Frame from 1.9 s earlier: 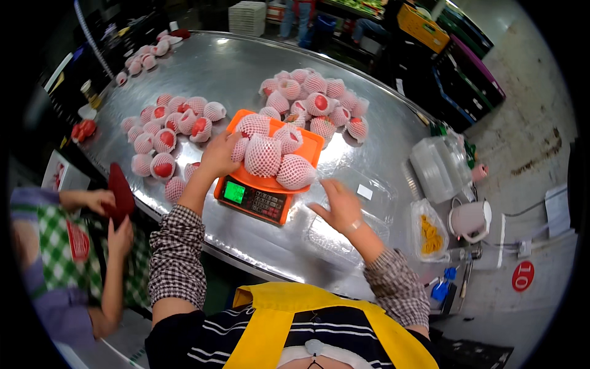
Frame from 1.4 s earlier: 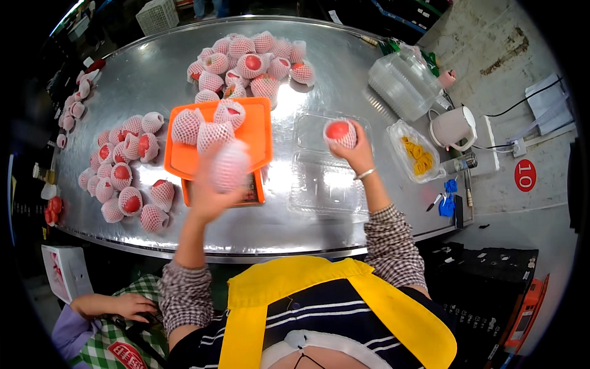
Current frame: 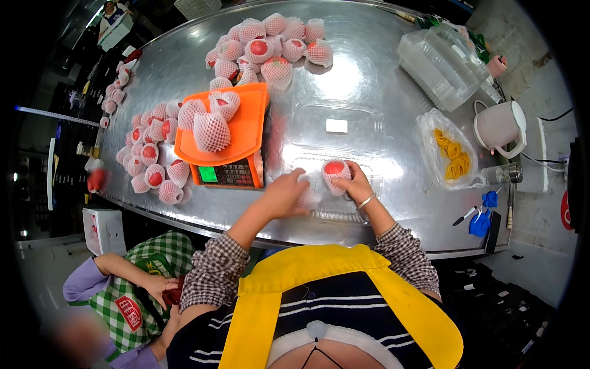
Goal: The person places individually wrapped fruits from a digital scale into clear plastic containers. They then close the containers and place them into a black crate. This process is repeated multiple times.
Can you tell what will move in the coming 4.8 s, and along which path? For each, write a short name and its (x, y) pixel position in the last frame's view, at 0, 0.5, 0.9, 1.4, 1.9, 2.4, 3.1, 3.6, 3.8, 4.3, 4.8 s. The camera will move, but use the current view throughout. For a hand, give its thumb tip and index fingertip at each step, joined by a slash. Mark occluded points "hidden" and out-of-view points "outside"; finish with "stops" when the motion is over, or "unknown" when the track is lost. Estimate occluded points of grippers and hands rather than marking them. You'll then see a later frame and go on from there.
red fruit in foam net: (336, 175) (303, 171) (292, 177) (283, 163) stops
red fruit in foam net: (305, 196) (305, 201) (305, 205) (289, 201) (289, 201) (289, 201) (289, 201) (289, 201) (289, 201) (296, 189) (292, 188)
red fruit in foam net: (211, 132) (211, 132) (211, 132) (213, 131) (271, 140) (324, 176) (326, 180) (326, 165) (326, 161) stops
red fruit in foam net: (191, 114) (191, 114) (191, 114) (191, 114) (200, 111) (290, 175) (353, 200) (321, 193) (319, 190) stops
left hand: (302, 212)/(305, 188) (300, 217)/(307, 201) (298, 216)/(305, 201) (274, 203)/(268, 190) (209, 120)/(197, 94) (290, 194)/(282, 148) (312, 215)/(321, 191) (310, 171)/(332, 155) (311, 168)/(330, 152) (294, 202)/(299, 187) (236, 99)/(232, 86)
right hand: (330, 180)/(339, 163) (293, 183)/(317, 156) (300, 185)/(305, 165) (225, 151)/(225, 116) (280, 134)/(276, 129) (326, 190)/(328, 162) (348, 211)/(357, 181) (328, 205)/(325, 177) (326, 202)/(323, 176) (332, 203)/(326, 179) (326, 205)/(327, 175)

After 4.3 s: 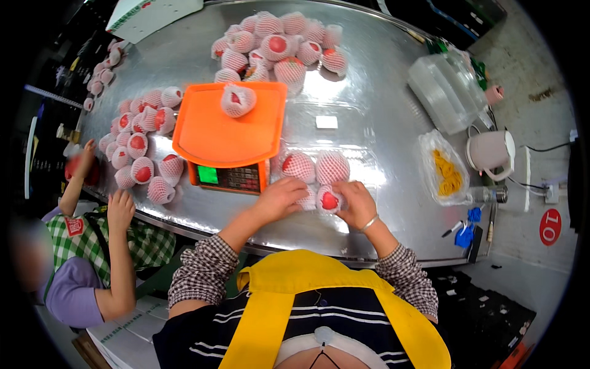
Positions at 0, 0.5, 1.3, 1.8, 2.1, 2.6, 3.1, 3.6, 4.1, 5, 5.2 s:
red fruit in foam net: (304, 196) (297, 195) (297, 195) (297, 195) (302, 196) (312, 199) (314, 197) (343, 187) stops
red fruit in foam net: (332, 168) (332, 168) (332, 168) (332, 168) (332, 168) (332, 168) (332, 168) (332, 168) (332, 170) (333, 174) (330, 182)
red fruit in foam net: (329, 199) (330, 198) (372, 189) (364, 191) stops
red fruit in foam net: (238, 100) (238, 88) (315, 160) (317, 160) (332, 175) (352, 187) (329, 195) (357, 181) (350, 171) (359, 160) (356, 162)
left hand: (299, 209)/(306, 194) (251, 96)/(246, 80) (312, 148)/(318, 149) (316, 150)/(321, 148) (323, 164)/(331, 160) (306, 203)/(308, 181) (296, 207)/(304, 199) (318, 210)/(323, 183) (353, 190)/(350, 163) (326, 187)/(338, 166) (322, 203)/(335, 179)
right hand: (336, 211)/(333, 188) (330, 213)/(335, 184) (355, 196)/(362, 168) (348, 178)/(353, 165) (332, 196)/(352, 167) (345, 200)/(357, 177) (325, 208)/(335, 191) (359, 187)/(353, 176) (351, 198)/(358, 164) (356, 174)/(366, 150) (354, 176)/(361, 153)

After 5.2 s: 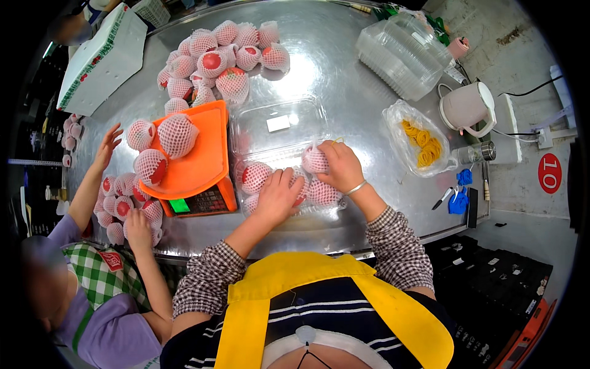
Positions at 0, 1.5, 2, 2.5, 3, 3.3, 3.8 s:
clear plastic clamshell container: (284, 153) (306, 188) (310, 193) (313, 195) (292, 216) (298, 192) (321, 231)
red fruit in foam net: (255, 177) (292, 170) (288, 187) (276, 191) hidden hidden hidden
red fruit in foam net: (254, 203) (272, 189) (279, 208) (277, 213) hidden hidden hidden
red fruit in foam net: (296, 184) (308, 184) (309, 189) (312, 192) hidden hidden hidden
red fruit in foam net: (324, 190) (341, 218) (348, 216) (335, 219) hidden hidden hidden
red fruit in foam net: (316, 159) (336, 185) (338, 182) (340, 185) hidden hidden hidden
left hand: (295, 206)/(301, 180) (254, 198)/(253, 196) (261, 214)/(262, 217) (267, 223)/(266, 224) (280, 213)/(295, 178) (269, 185)/(295, 167) (321, 210)/(345, 218)
right hand: (319, 172)/(320, 148) (340, 230)/(338, 230) (352, 220)/(351, 220) (359, 222)/(361, 223) (351, 228)/(353, 224) (337, 205)/(335, 197) (358, 231)/(353, 220)

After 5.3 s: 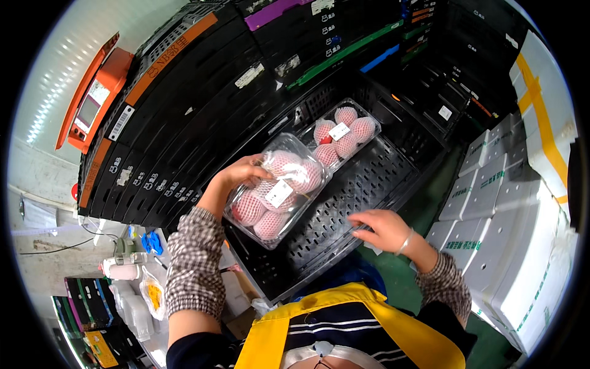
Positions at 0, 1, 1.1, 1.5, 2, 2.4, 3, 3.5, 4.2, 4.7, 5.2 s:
clear plastic clamshell container: hidden hidden hidden hidden (123, 312) (134, 345) outside stops
left hand: (271, 175)/(275, 160) (259, 365)/(252, 368) (267, 367)/outside outside outside outside outside outside outside outside outside
right hand: (355, 235)/(349, 221) (178, 310)/(172, 308) (165, 308)/(157, 306) (143, 303)/(138, 299) (121, 297)/(121, 295) (154, 329)/(155, 331) (171, 366)/outside outside outside outside (192, 366)/(187, 366)

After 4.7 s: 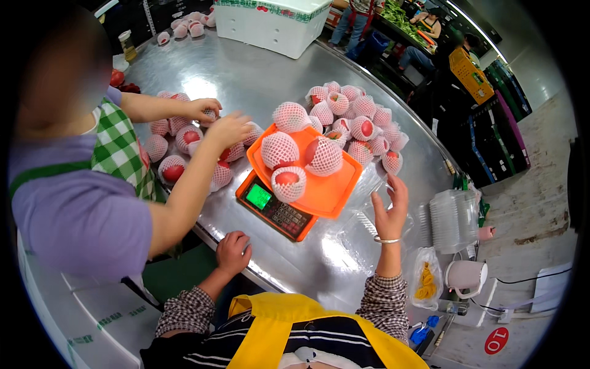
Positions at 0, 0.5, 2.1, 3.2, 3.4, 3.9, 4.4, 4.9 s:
red fruit in foam net: (279, 150) (279, 150) (279, 150) (279, 150) (279, 150) (279, 150) (280, 151) (300, 166)
red fruit in foam net: (250, 134) (250, 134) (250, 134) (250, 134) (250, 134) (250, 134) (298, 186) (368, 224)
left hand: (249, 248)/(248, 240) (244, 240)/(240, 231) (249, 244)/(246, 237) (251, 251)/(249, 247) (252, 250)/(250, 246) (260, 234)/(260, 225) (276, 169)/(268, 131) (282, 161)/(299, 151)
right hand: (373, 194)/(389, 176) (374, 231)/(382, 219) (352, 179)/(365, 159) (354, 160)/(365, 143) (357, 157)/(368, 141) (359, 161)/(372, 144) (292, 201)/(308, 168) (386, 228)/(367, 210)

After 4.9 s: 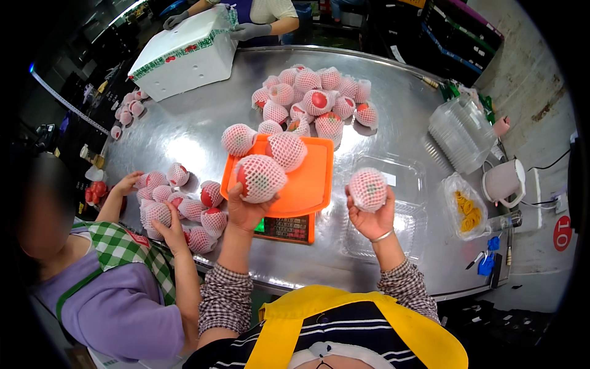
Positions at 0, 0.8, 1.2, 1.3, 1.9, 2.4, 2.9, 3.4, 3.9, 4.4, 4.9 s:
red fruit in foam net: (260, 178) (361, 228) (351, 240) (352, 239) (358, 247) (352, 255) (350, 255) (350, 255) (350, 255) (350, 255) (345, 257)
red fruit in foam net: (368, 189) (417, 230) (403, 218) (404, 215) (406, 213) (393, 215) (357, 216) (346, 231) (302, 202) (287, 186) hidden
left hand: (241, 184)/(257, 163) (357, 240)/(367, 221) (342, 258)/(364, 235) (342, 262)/(363, 240) (356, 269)/(368, 242) (351, 271)/(364, 245) (364, 225)/(358, 205) (350, 236)/(343, 216) (317, 213)/(291, 191) (322, 228)/(318, 212) (326, 265)/(326, 253)
right hand: (386, 184)/(356, 177) (426, 229)/(418, 217) (401, 227)/(408, 203) (402, 225)/(409, 201) (400, 225)/(409, 200) (384, 236)/(398, 202) (357, 236)/(359, 200) (338, 191)/(331, 158) (324, 180)/(320, 156) (356, 184)/(354, 164) (344, 274)/(339, 244)

